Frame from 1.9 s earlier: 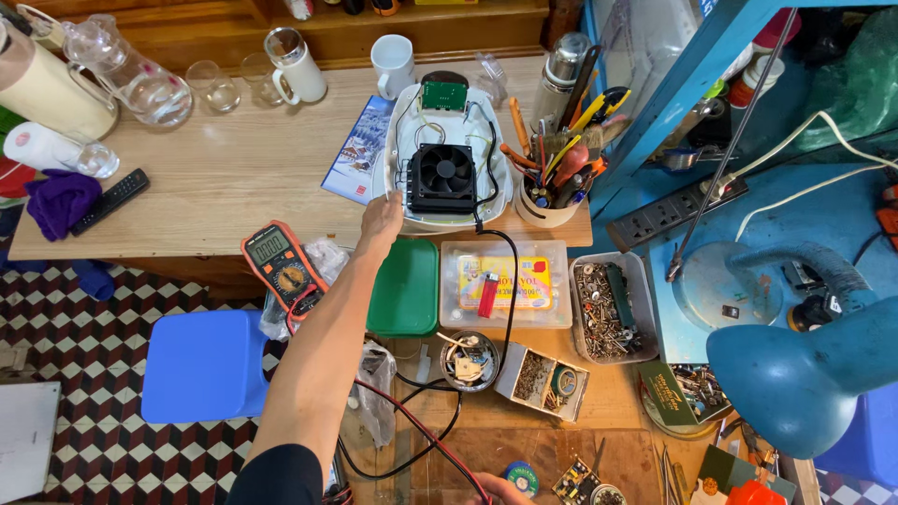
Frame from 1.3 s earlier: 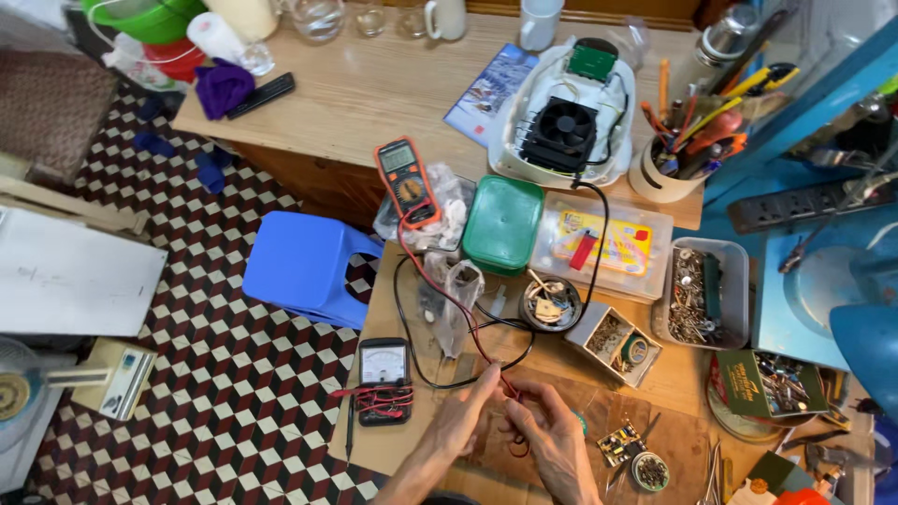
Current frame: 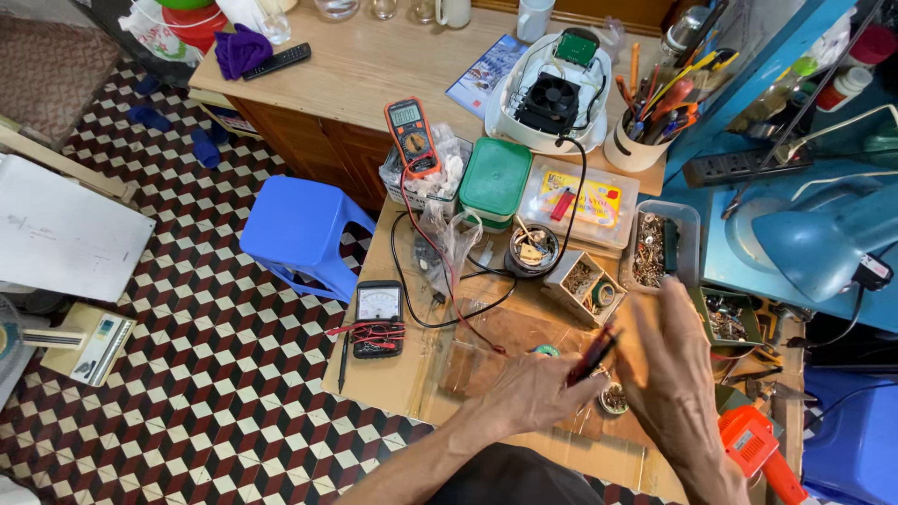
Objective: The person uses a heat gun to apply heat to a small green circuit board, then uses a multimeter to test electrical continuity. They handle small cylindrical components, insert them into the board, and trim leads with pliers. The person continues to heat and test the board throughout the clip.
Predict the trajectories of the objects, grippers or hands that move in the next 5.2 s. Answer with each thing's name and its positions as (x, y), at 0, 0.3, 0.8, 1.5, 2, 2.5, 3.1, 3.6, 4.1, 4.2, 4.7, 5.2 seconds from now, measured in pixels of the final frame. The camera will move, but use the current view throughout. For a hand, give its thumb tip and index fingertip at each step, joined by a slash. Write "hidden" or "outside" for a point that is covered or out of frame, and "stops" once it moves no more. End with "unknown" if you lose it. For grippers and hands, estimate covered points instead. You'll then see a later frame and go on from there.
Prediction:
red and black multimeter probes with leads: (592, 356) (626, 358) (641, 375) (626, 377) stops
small electronic component: hidden hidden hidden (612, 335) (617, 333) (611, 340) (603, 340) (600, 347) (605, 349) (607, 350) (610, 356) (611, 358)
left hand: (603, 386)/(574, 383) (613, 392)/(595, 387) (584, 336)/(588, 338) (603, 335)/(605, 328) (610, 338)/(610, 323) (603, 343)/(609, 330) (595, 343)/(598, 326) (592, 347)/(591, 327) (596, 347)/(595, 326) (597, 347)/(597, 327) (599, 353)/(604, 332) (603, 355)/(607, 335)
right hand: (626, 354)/(640, 303) (620, 345)/(612, 332) (640, 369)/(620, 364) (628, 361)/(606, 365) (629, 363)/(608, 362) (628, 368)/(609, 367) (626, 368)/(604, 365) (617, 375)/(599, 371) (640, 367)/(627, 345) (633, 369)/(617, 346) (628, 363)/(612, 361) (628, 364)/(614, 357)

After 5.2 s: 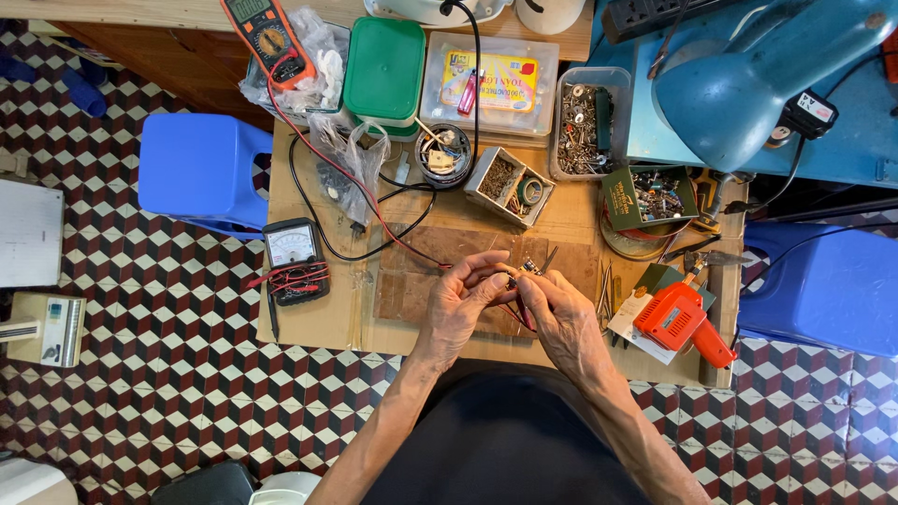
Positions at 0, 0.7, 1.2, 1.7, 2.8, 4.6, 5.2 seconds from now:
small electronic component: (511, 279) (500, 270) (498, 268) (498, 268) (496, 269) hidden (498, 268)
right hand: (525, 284)/(517, 277) (514, 277)/(503, 288) (511, 276)/(498, 288) (513, 276)/(502, 289) (510, 274)/(507, 292) (509, 275)/(496, 289) (509, 274)/(498, 291)

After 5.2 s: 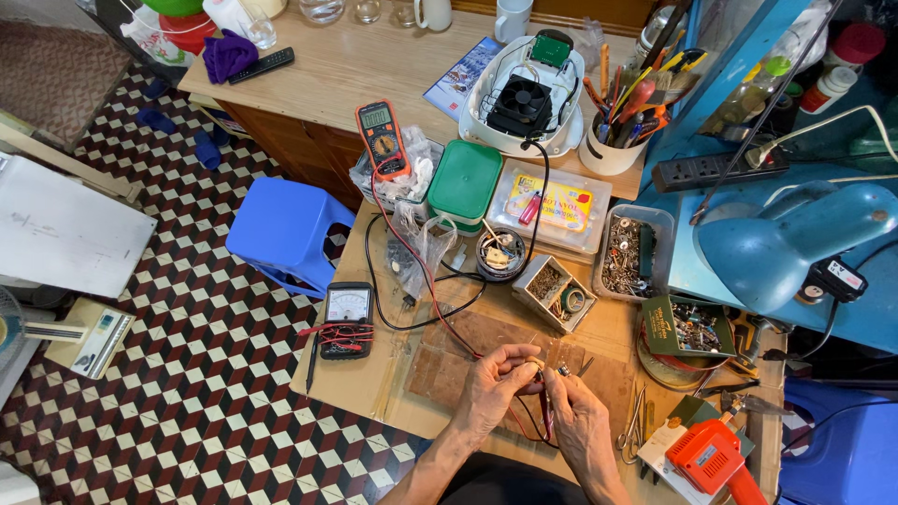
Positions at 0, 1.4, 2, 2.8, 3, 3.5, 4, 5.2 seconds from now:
red and black multimeter probes with leads: (544, 401) (542, 400) (542, 402) (540, 403) (532, 408) (484, 398) (461, 386) (421, 364)
small electronic component: (540, 368) (539, 368) (539, 370) (536, 369) (529, 373) (471, 346) (472, 370) hidden
left hand: (530, 367)/(537, 353) (529, 367)/(535, 354) (529, 368)/(534, 354) (528, 368)/(533, 354) (519, 372)/(525, 357) (460, 351)/(466, 341) (466, 367)/(469, 362) (411, 271)/(409, 265)
right hand: (550, 375)/(535, 391) (548, 376)/(534, 391) (548, 376)/(535, 392) (546, 377)/(536, 397) (537, 379)/(525, 398) (483, 411)/(483, 420) (466, 397)/(475, 380) (518, 410)/(504, 413)

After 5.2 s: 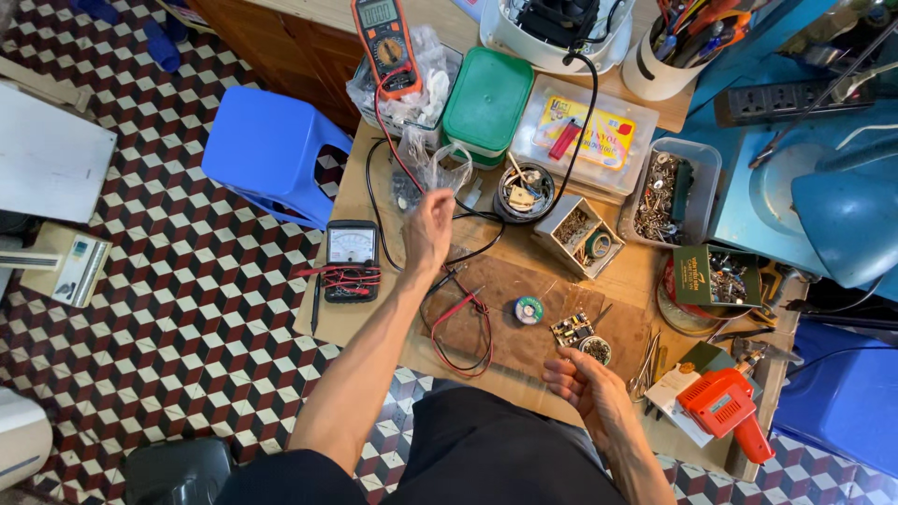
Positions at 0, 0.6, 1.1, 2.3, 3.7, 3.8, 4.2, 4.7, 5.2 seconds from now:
clear plastic bag of components: (427, 171) (436, 193) (613, 316) (682, 346) (676, 334) (675, 331) (667, 331) (647, 327) (645, 328)
left hand: (455, 202)/(451, 194) (456, 185)/(458, 183) (635, 377)/(647, 370) (664, 319)/(638, 298) (664, 310)/(684, 301) (661, 308)/(681, 297) (655, 314)/(672, 297) (637, 325)/(646, 319) (622, 330)/(621, 324)
right hand: (580, 352)/(562, 351) (569, 365)/(550, 361) (641, 334)/(614, 326) (708, 352)/(686, 338) (670, 344)/(665, 334) (677, 343)/(674, 328) (665, 345)/(661, 330) (669, 337)/(666, 324) (666, 346)/(665, 340)

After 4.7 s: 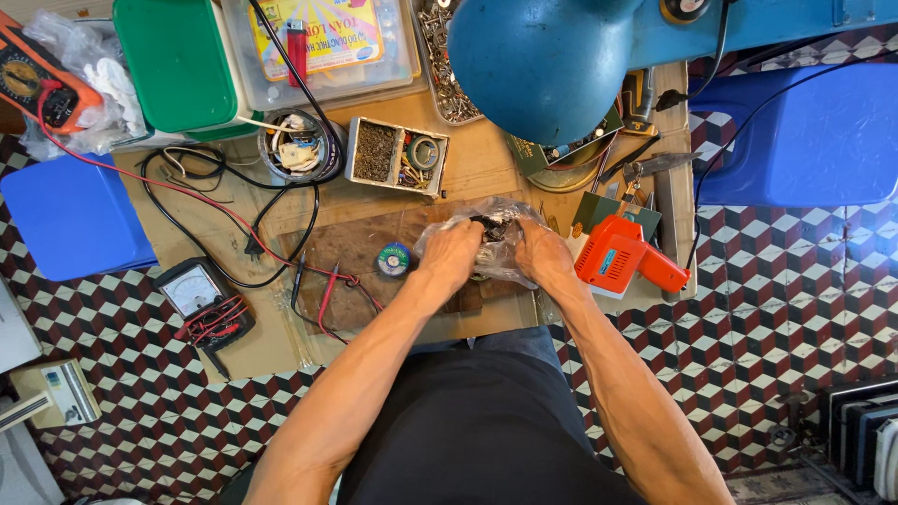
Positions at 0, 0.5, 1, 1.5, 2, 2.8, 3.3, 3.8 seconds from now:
left hand: (474, 247)/(481, 237) (473, 252)/(471, 246) (468, 248)/(480, 219) (474, 252)/(478, 242) (475, 253)/(475, 235) (487, 245)/(490, 236) (478, 239)/(484, 235) (469, 241)/(477, 230)
right hand: (521, 239)/(519, 223) (518, 251)/(519, 242) (516, 260)/(511, 253) (511, 233)/(504, 222) (498, 236)/(503, 223) (515, 237)/(504, 230) (516, 241)/(509, 233) (505, 254)/(499, 241)

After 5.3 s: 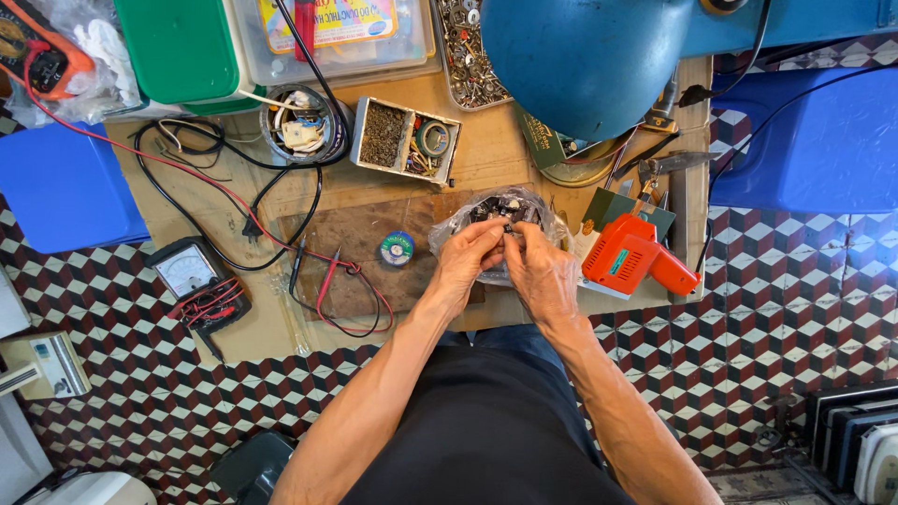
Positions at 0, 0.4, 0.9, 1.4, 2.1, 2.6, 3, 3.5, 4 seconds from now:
small black component with metal leads: (508, 227) (513, 231) (520, 239) (535, 211) (547, 198) (548, 198) (559, 215) (430, 260) (405, 281)
left hand: (495, 231)/(505, 223) (502, 232)/(514, 223) (518, 250)/(524, 225) (518, 219)/(527, 200) (534, 209)/(540, 176) (531, 201)/(543, 178) (540, 220)/(551, 201) (419, 267)/(426, 256) (391, 282)/(401, 272)
right hand: (507, 238)/(518, 227) (510, 243)/(521, 225) (517, 253)/(532, 232) (552, 228)/(556, 205) (565, 208)/(564, 200) (566, 209)/(564, 202) (566, 228)/(561, 222) (473, 196)/(476, 187) (452, 181)/(462, 174)

